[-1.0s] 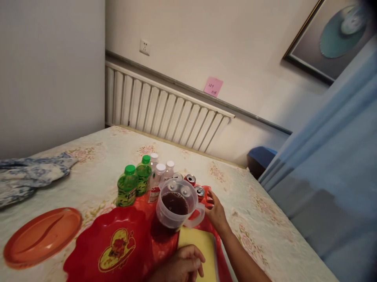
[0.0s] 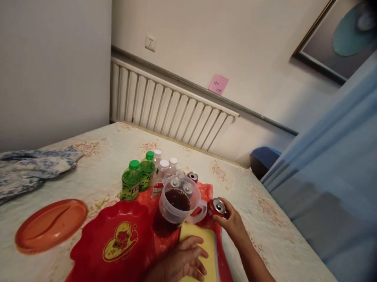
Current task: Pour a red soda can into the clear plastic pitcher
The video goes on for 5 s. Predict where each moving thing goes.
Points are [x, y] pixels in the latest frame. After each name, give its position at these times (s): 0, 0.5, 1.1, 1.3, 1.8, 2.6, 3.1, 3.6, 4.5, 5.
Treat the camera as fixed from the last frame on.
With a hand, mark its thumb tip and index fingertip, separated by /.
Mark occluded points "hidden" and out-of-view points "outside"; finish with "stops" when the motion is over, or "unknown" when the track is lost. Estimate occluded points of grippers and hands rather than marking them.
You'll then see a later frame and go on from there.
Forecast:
red soda can: [216, 208] [212, 251] [205, 253] [205, 255] [202, 257] [196, 261] [183, 266] [186, 268] [189, 272] [179, 225]
clear plastic pitcher: [176, 204] [176, 204] [176, 204] [176, 204] [176, 204] [176, 204] [176, 204] [176, 206] [206, 196] [239, 229]
left hand: [199, 248]/[204, 243] [199, 254]/[209, 240] [199, 273]/[207, 238] [200, 278]/[208, 240] outside/[211, 242] outside/[204, 238] outside/[196, 242] unknown
right hand: [214, 214]/[217, 198] [222, 264]/[218, 226] [213, 259]/[218, 228] [209, 267]/[213, 234] [207, 269]/[208, 237] [201, 269]/[201, 238] [211, 242]/[209, 230] [205, 204]/[198, 216] [241, 184]/[249, 201] [270, 207]/[276, 227]

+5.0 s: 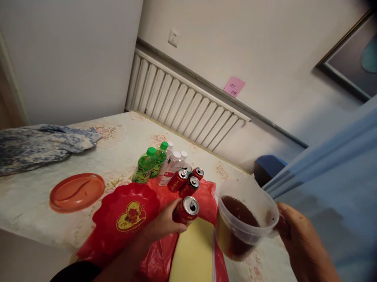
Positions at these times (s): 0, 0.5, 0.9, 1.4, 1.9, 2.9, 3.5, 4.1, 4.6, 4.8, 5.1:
clear plastic pitcher: [243, 220] [238, 226] [235, 231] [232, 229] [230, 229] [229, 230] stops

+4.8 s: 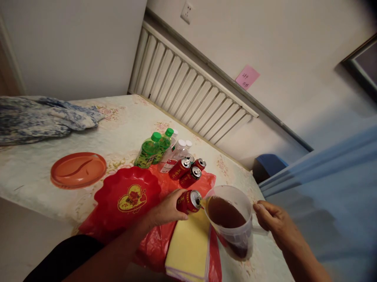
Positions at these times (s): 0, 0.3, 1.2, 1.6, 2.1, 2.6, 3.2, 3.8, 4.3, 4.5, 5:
red soda can: [188, 202] [188, 202] [189, 203] [190, 203] [190, 218] [190, 234] [189, 237] [191, 236] [193, 231] [195, 228] [198, 225]
clear plastic pitcher: [230, 222] [230, 222] [229, 222] [230, 221] [228, 206] [208, 188] [190, 183] [185, 182] [186, 182] [188, 180] [188, 180]
left hand: [185, 218]/[190, 193] [185, 217]/[190, 193] [185, 218]/[190, 193] [186, 220]/[191, 195] [184, 241]/[194, 206] [180, 266]/[194, 221] [182, 269]/[193, 225] [184, 267]/[195, 225] [186, 258]/[196, 220] [188, 254]/[197, 217] [191, 248]/[201, 217]
right hand: [252, 204]/[267, 221] [252, 204]/[267, 221] [251, 205]/[265, 221] [254, 205]/[264, 224] [258, 198]/[266, 214] [238, 185]/[241, 199] [218, 181]/[220, 194] [211, 181]/[213, 194] [217, 185]/[213, 185] [219, 203]/[218, 197] [197, 244]/[203, 216]

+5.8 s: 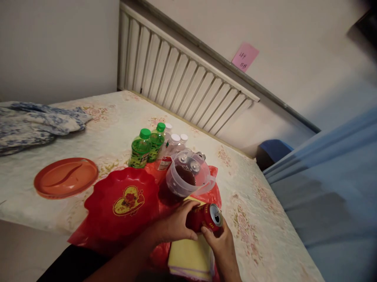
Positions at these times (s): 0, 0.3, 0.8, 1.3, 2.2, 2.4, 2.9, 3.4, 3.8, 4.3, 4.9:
red soda can: [205, 219] [206, 220] [207, 222] [229, 234] [247, 219] [245, 209] [235, 186] [233, 186] [226, 184] stops
left hand: [195, 239]/[202, 205] [196, 238]/[202, 208] [197, 238]/[205, 212] [200, 226]/[203, 218] [200, 218]/[201, 221] [200, 218]/[200, 219] [194, 219]/[197, 216] stops
right hand: [203, 225]/[209, 212] [203, 224]/[209, 212] [205, 229]/[211, 211] [226, 240]/[229, 221] [247, 220]/[250, 209] [245, 210]/[248, 201] [234, 186]/[238, 180] [232, 192]/[235, 187] [224, 191]/[227, 187] [221, 189]/[226, 184] [221, 189]/[227, 182]

